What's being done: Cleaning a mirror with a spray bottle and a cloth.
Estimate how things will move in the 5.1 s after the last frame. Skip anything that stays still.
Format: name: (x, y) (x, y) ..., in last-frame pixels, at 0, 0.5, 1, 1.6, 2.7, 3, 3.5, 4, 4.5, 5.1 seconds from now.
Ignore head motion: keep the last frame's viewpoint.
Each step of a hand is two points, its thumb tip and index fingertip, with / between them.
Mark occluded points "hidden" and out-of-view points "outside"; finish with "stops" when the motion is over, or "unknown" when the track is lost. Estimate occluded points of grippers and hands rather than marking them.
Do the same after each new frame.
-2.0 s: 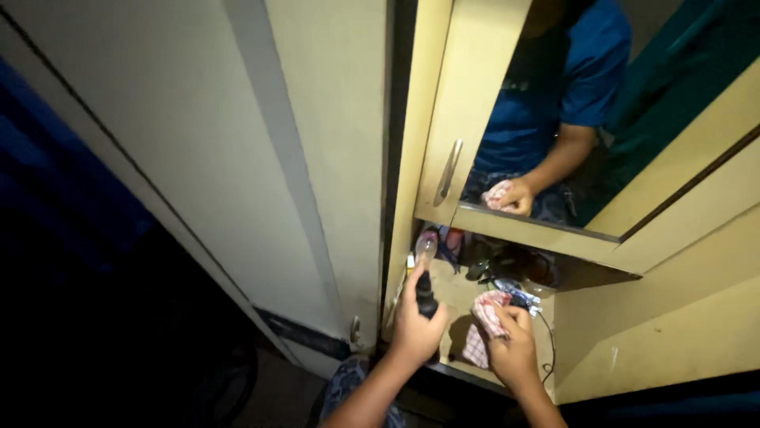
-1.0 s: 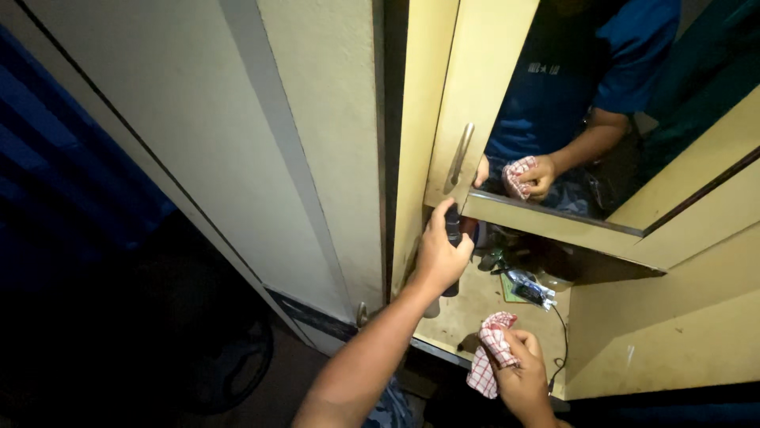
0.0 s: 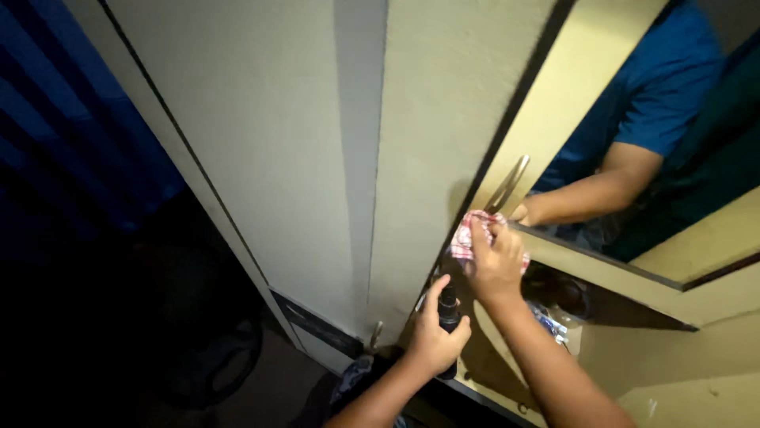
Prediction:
black spray bottle: (448, 326) (447, 326) (449, 327) (448, 330) (450, 338) (451, 338) (448, 338) (447, 337) (448, 340) (452, 345)
red and white checked cloth: (477, 238) (477, 243) (472, 245) (480, 242) (533, 204) (519, 231) (497, 251) (480, 242) (482, 243) (517, 263)
left hand: (466, 320)/(447, 276) (465, 322)/(446, 278) (466, 325)/(447, 281) (467, 327)/(448, 283) (469, 337)/(449, 292) (470, 336)/(448, 292) (466, 338)/(445, 293) (466, 337)/(445, 293) (467, 341)/(445, 296) (471, 345)/(448, 300)
right hand: (473, 251)/(474, 217) (469, 259)/(468, 225) (466, 256)/(462, 224) (473, 259)/(471, 222) (515, 220)/(528, 185) (504, 249)/(503, 212) (489, 270)/(486, 234) (472, 260)/(465, 225) (475, 256)/(471, 222) (504, 276)/(504, 242)

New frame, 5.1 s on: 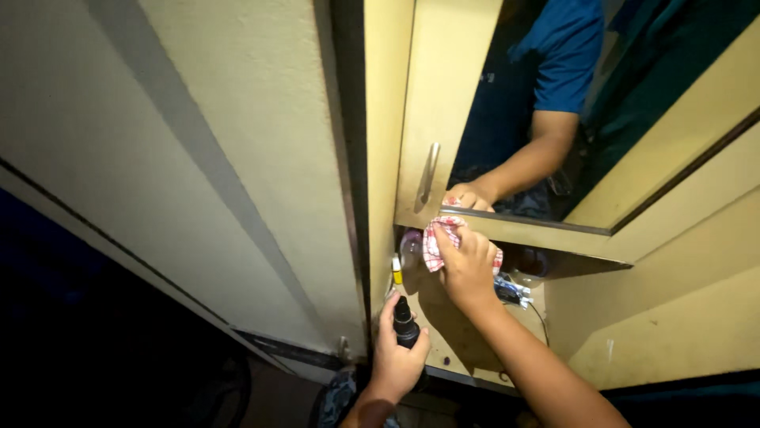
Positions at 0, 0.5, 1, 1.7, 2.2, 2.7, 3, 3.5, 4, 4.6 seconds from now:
black spray bottle: (407, 336) (429, 344) (436, 342) (408, 334) (403, 335) (406, 336) stops
red and white checked cloth: (452, 244) (536, 261) (586, 262) (479, 239) (427, 229) (428, 235) (425, 228) stops
left hand: (426, 331)/(397, 294) (447, 340)/(420, 300) (454, 337)/(429, 296) (427, 333)/(400, 293) (421, 333)/(393, 293) (425, 334)/(397, 293) (425, 334)/(398, 293) (427, 335)/(399, 293) stops
right hand: (444, 258)/(436, 227) (521, 271)/(530, 242) (568, 269)/(586, 242) (471, 258)/(467, 222) (422, 249)/(408, 213) (422, 251)/(406, 221) (421, 247)/(403, 214) stops

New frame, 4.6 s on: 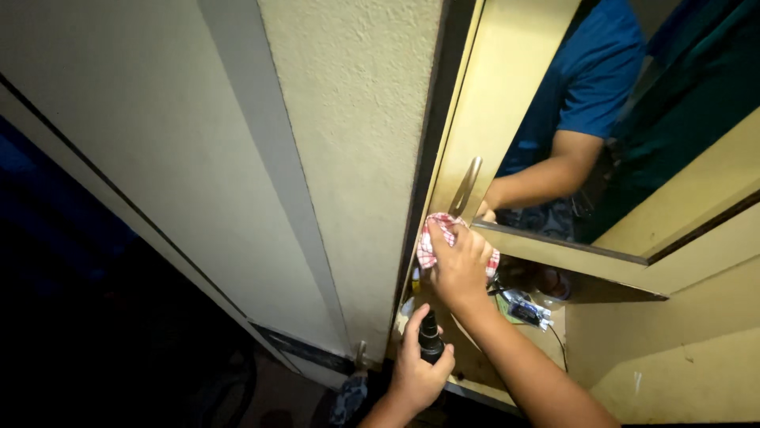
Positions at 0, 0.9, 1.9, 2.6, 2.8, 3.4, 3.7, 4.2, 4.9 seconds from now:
black spray bottle: (431, 348) (430, 351) (425, 370) outside outside outside outside stops
red and white checked cloth: (448, 241) (448, 252) (446, 276) (498, 387) (496, 415) (487, 424) (480, 409) (474, 396) (474, 400)
left hand: (451, 350)/(426, 306) (449, 352)/(425, 307) (445, 370)/(419, 324) outside/(482, 394) outside/(487, 422) outside outside/(467, 408) outside/(471, 411) outside/(467, 410)
right hand: (441, 261)/(430, 225) (441, 267)/(429, 233) (452, 291)/(444, 260) (515, 376)/(498, 361) (510, 404)/(495, 386) outside/(546, 407) outside outside outside

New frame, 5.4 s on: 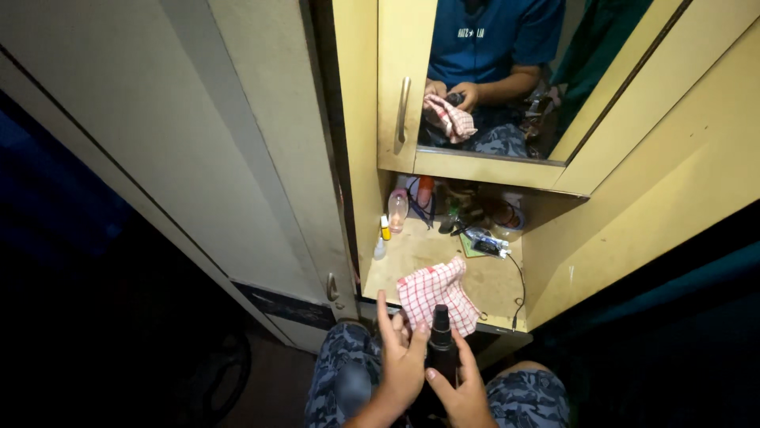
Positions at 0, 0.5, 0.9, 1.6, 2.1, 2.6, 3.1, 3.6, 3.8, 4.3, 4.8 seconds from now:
black spray bottle: (442, 354) (443, 361) (462, 361) (468, 361) (468, 358) (483, 350) (512, 342) (513, 344) (535, 344) (570, 322) (604, 257)
red and white checked cloth: (437, 297) (437, 303) (425, 308) (440, 316) (441, 331) (439, 330) (435, 328) (434, 320) (434, 317) (432, 302) (440, 292)
left hand: (422, 325)/(384, 292) (419, 316)/(413, 294) (403, 315)/(399, 300) (417, 317)/(421, 299) (435, 341)/(442, 316) (431, 327)/(441, 314) (423, 323)/(431, 309) (421, 316)/(428, 305) (421, 312)/(427, 298) (422, 298)/(424, 281) (431, 291)/(433, 275)
right hand: (429, 373)/(447, 330) (431, 378)/(447, 338) (448, 375)/(462, 335) (458, 377)/(470, 329) (458, 379)/(458, 336) (474, 367)/(476, 328) (505, 351)/(513, 316) (521, 349)/(541, 296) (535, 344)/(564, 288) (558, 317)/(606, 268) (585, 249)/(646, 206)

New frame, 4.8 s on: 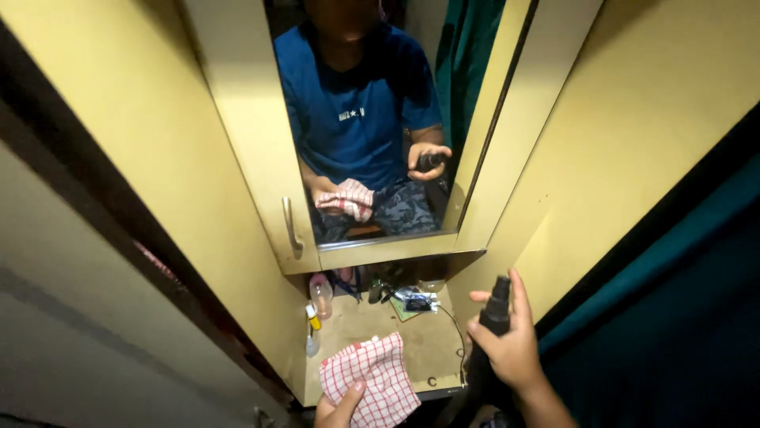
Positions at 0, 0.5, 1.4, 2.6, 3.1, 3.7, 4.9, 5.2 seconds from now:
black spray bottle: (490, 327) (478, 244) (501, 164) (545, 244) (525, 270) (519, 281) (511, 286) (512, 293)
red and white checked cloth: (369, 380) (359, 374) (357, 363) (468, 87) (455, 151) (439, 214) (477, 86) (469, 119)
left hand: (360, 385)/(361, 362) (351, 382)/(350, 359) (346, 376)/(345, 355) (486, 129)/(511, 89) (467, 181)/(490, 155) (449, 234)/(467, 216) (501, 117)/(518, 89) (488, 146)/(503, 130)
right hand: (473, 324)/(511, 272) (464, 237)/(498, 199) (482, 157)/(523, 93) (519, 243)/(580, 181) (502, 269)/(553, 212) (496, 279)/(544, 224) (489, 285)/(537, 226) (491, 292)/(536, 234)

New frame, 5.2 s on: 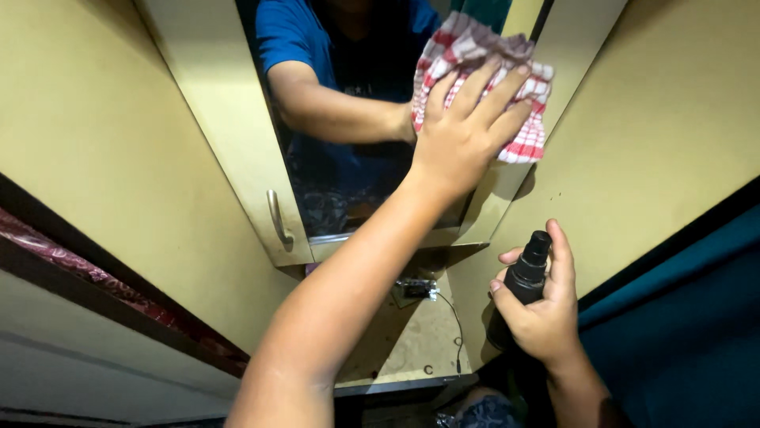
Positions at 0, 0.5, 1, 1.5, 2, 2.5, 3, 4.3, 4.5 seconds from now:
black spray bottle: (521, 288) (521, 294) (523, 297) (524, 296) (521, 300) (513, 305) (495, 314) (517, 283) (516, 290)
red and white checked cloth: (483, 89) (456, 165) (464, 130) (559, 33) (505, 129) (475, 194) (464, 213) (541, 46) (520, 94)
left hand: (504, 122)/(523, 103) (474, 193)/(490, 176) (484, 169)/(505, 132) (561, 63)/(621, 12) (517, 160)/(544, 135) (484, 216)/(505, 199) (475, 233)/(491, 217) (549, 88)/(588, 51) (536, 123)/(563, 100)
right hand: (498, 285)/(552, 224) (497, 291)/(550, 232) (500, 294)/(551, 234) (500, 295)/(552, 235) (498, 297)/(547, 238) (490, 303)/(534, 246) (473, 310)/(509, 254) (491, 280)/(540, 215) (491, 287)/(538, 225)

